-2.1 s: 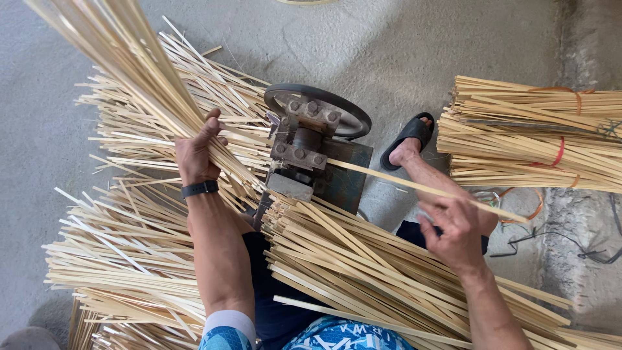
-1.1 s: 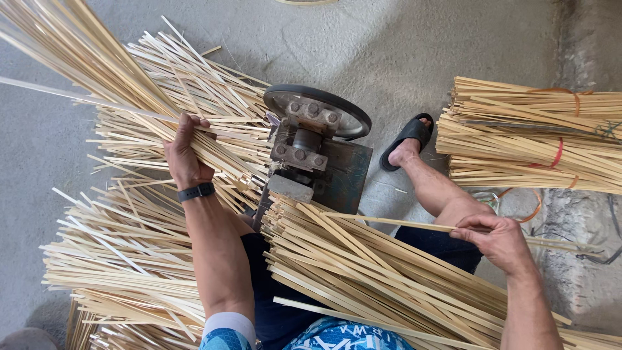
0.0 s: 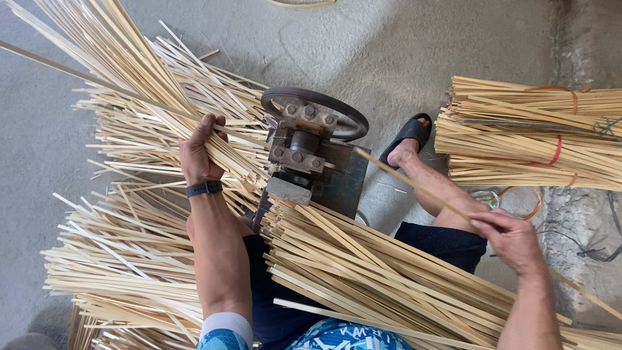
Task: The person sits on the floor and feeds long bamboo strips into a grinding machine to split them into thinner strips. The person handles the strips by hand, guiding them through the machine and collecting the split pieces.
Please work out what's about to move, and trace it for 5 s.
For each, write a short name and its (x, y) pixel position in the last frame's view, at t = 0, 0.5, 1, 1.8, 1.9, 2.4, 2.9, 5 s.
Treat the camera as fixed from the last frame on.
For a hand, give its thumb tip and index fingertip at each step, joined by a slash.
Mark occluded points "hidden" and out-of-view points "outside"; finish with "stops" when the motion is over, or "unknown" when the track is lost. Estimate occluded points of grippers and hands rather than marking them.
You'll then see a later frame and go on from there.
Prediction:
thick bunch of split bamboo strips: (151, 87) (113, 103) (161, 87) (119, 102) (129, 91) (173, 86) (137, 90) (138, 271)
large loose bundle of bamboo strips: (398, 286) (398, 286) (398, 286) (398, 286) (398, 286) (398, 286) (398, 286) (363, 256)
long bamboo strip: (491, 233) (477, 212) (327, 161) hidden hidden hidden hidden hidden
long bamboo strip: hidden hidden hidden (476, 211) (473, 211) (225, 125) hidden hidden
long bamboo strip: hidden hidden hidden (452, 232) (452, 232) (451, 233) (477, 215) hidden
left hand: (207, 117)/(212, 115) (176, 120)/(182, 121) (217, 115)/(217, 112) (176, 116)/(184, 116) (193, 116)/(194, 115) (217, 114)/(214, 111) (184, 113)/(195, 116) (171, 272)/(148, 313)
right hand: (472, 227)/(470, 219) (449, 200)/(448, 195) (432, 215)/(441, 205) (460, 206)/(461, 200) (446, 202)/(445, 197) (437, 232)/(442, 219) (471, 215)/(474, 208) (420, 260)/(419, 253)

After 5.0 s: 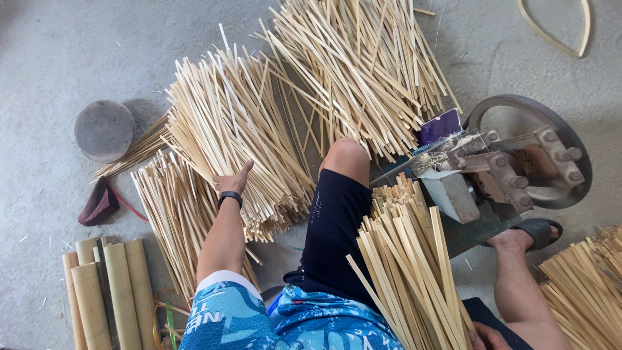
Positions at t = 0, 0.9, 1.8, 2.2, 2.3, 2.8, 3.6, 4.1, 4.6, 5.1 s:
thick bunch of split bamboo strips: (233, 141) (345, 147) stops
large loose bundle of bamboo strips: (418, 287) (496, 319) (522, 336) (526, 349) stops
thin bunch of split bamboo strips: hidden hidden hidden hidden hidden hidden hidden (466, 41) (425, 17) (451, 50)
long bamboo strip: hidden hidden hidden (567, 349) outside (525, 243) (436, 64) hidden hidden hidden
long bamboo strip: hidden hidden hidden hidden hidden hidden (588, 320) (436, 54) outside hidden
long bamboo strip: hidden hidden hidden hidden hidden hidden hidden hidden outside (541, 276)
left hand: (251, 162)/(209, 177) (415, 280)/(483, 279) (466, 273)/(477, 234) (486, 289)/(506, 270) (479, 252)/(484, 236) (463, 111)/(457, 104) (442, 82)/(437, 87) (456, 92)/(452, 98) (424, 76)/(429, 79) (454, 105)/(443, 107)
right hand: (465, 332)/(465, 326) outside/(523, 338) (541, 311)/(546, 300) (565, 348)/(565, 341) outside (528, 299)/(541, 292) (544, 293)/(551, 286) (531, 308)/(537, 307) (571, 337)/(578, 331) (547, 293)/(552, 286)

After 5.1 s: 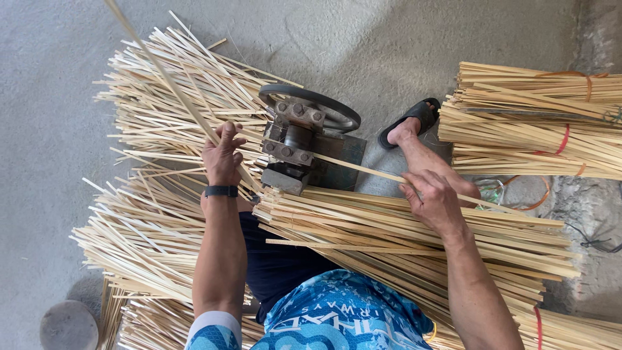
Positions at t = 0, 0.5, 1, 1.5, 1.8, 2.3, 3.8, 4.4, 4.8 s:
thin bunch of split bamboo strips: (180, 97) (179, 96) (128, 109) (162, 103) (187, 100) (185, 100) (129, 101) (161, 98) (193, 98)
long bamboo strip: (394, 177) (132, 98) hidden hidden hidden hidden hidden hidden hidden
long bamboo strip: hidden hidden (425, 205) (474, 199) (396, 177) (132, 95) hidden hidden hidden
long bamboo strip: hidden hidden hidden hidden hidden (428, 206) (472, 199) (466, 196) (316, 150)
left hand: (224, 124)/(228, 127) (213, 118)/(221, 123) (173, 125)/(190, 124) (200, 126)/(212, 127) (223, 122)/(226, 126) (209, 115)/(220, 120) (169, 125)/(185, 125) (213, 126)/(213, 127) (222, 113)/(227, 120)
right hand: (405, 187)/(406, 177) (500, 162)/(511, 141) (410, 208)/(412, 205) (447, 195)/(446, 192) (396, 189)/(395, 178) (415, 211)/(415, 205) (429, 194)/(429, 187) (420, 187)/(421, 181) (388, 212)/(391, 204)

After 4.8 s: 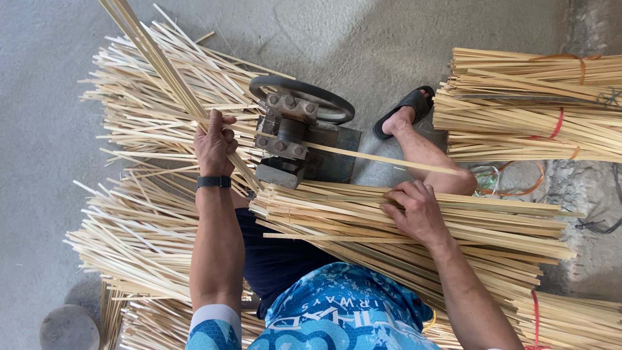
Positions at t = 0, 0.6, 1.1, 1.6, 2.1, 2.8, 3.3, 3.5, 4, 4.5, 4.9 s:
thin bunch of split bamboo strips: (185, 97) (158, 97) (141, 99) (127, 99) (190, 93) (125, 101) (183, 93) (177, 93) (134, 96) (188, 93) (158, 96)
long bamboo strip: (311, 145) (109, 104) (92, 113) hidden hidden hidden hidden hidden hidden hidden hidden
long bamboo strip: hidden hidden (447, 197) (468, 184) (378, 167) hidden hidden hidden hidden hidden hidden
long bamboo strip: hidden hidden hidden hidden hidden (472, 187) (271, 139) (162, 110) hidden hidden hidden
long bamboo strip: hidden hidden hidden hidden hidden hidden hidden (454, 193) (441, 182) (185, 116) (83, 105)
long bamboo strip: hidden hidden hidden hidden hidden hidden hidden hidden hidden (456, 201) (474, 199)
left hand: (214, 111)/(220, 118) (191, 115)/(200, 120) (184, 126)/(192, 129) (175, 123)/(191, 124) (220, 111)/(223, 117) (168, 115)/(184, 117) (211, 111)/(217, 118) (204, 112)/(210, 118) (176, 116)/(189, 121) (215, 111)/(220, 117) (185, 113)/(196, 117)
right hand: (385, 204)/(388, 197) (399, 193)/(401, 187) (412, 197)/(413, 192) (449, 186)/(453, 178) (422, 191)/(427, 174) (447, 187)/(451, 179) (431, 196)/(432, 187) (446, 195)/(445, 189) (443, 188)/(444, 179) (429, 198)/(427, 190) (453, 198)/(453, 194)

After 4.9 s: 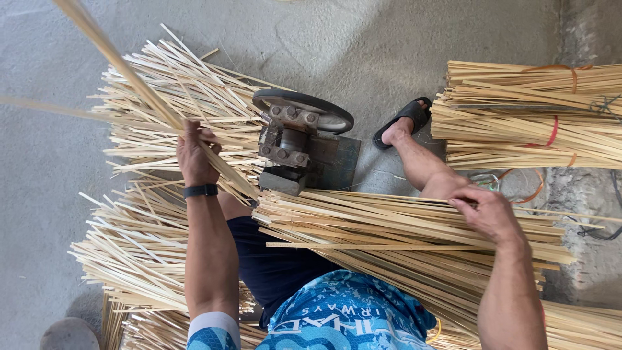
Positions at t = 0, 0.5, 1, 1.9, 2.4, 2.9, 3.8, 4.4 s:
thin bunch of split bamboo strips: (160, 105) (169, 104) (183, 103) (125, 127) (162, 103) (150, 102) (131, 107) (180, 102)
long bamboo strip: (471, 204) (449, 193) (184, 124) hidden hidden hidden hidden hidden
long bamboo strip: hidden hidden (442, 206) (323, 161) (138, 113) hidden hidden hidden
long bamboo strip: hidden hidden hidden (415, 197) (460, 193) (399, 178) hidden hidden
long bamboo strip: hidden hidden hidden hidden hidden hidden (463, 194) (195, 127)
left hand: (186, 122)/(197, 125) (210, 124)/(212, 127) (212, 121)/(217, 126) (167, 134)/(180, 136) (192, 121)/(200, 127) (194, 124)/(199, 130) (180, 127)/(188, 131) (214, 123)/(218, 127)
right hand: (451, 203)/(451, 199) (438, 192)/(439, 185) (430, 207)/(430, 201) (399, 194)/(409, 178) (445, 199)/(444, 190) (423, 193)/(428, 176) (442, 195)/(443, 190) (412, 207)/(414, 201)

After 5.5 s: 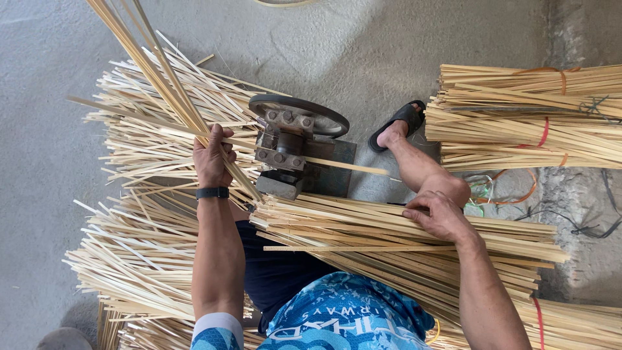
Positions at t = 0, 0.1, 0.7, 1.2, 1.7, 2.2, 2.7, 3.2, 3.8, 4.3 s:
thin bunch of split bamboo strips: (180, 105) (175, 105) (135, 109) (165, 107) (176, 105) (165, 106) (129, 110) (162, 109) (175, 108) (164, 108)
long bamboo strip: (228, 140) (175, 131) hidden hidden hidden hidden hidden hidden hidden hidden
long bamboo strip: hidden (423, 210) (470, 213) (463, 206) (265, 149) (123, 121) hidden hidden hidden hidden
long bamboo strip: hidden hidden hidden hidden hidden hidden (421, 216) (474, 205) (264, 148) (105, 112)
left hand: (215, 126)/(214, 128) (213, 126)/(213, 128) (175, 130)/(181, 133) (210, 129)/(207, 128) (213, 126)/(214, 129) (199, 126)/(203, 131) (175, 129)/(184, 130) (205, 130)/(204, 127) (210, 125)/(211, 127) (193, 126)/(197, 131)
right hand: (407, 211)/(409, 206) (410, 211)/(410, 209) (451, 213)/(450, 205) (436, 202)/(436, 196) (396, 213)/(400, 206) (410, 217)/(414, 208) (415, 218)/(417, 210) (455, 207)/(457, 201) (393, 210)/(396, 205) (424, 213)/(424, 205)

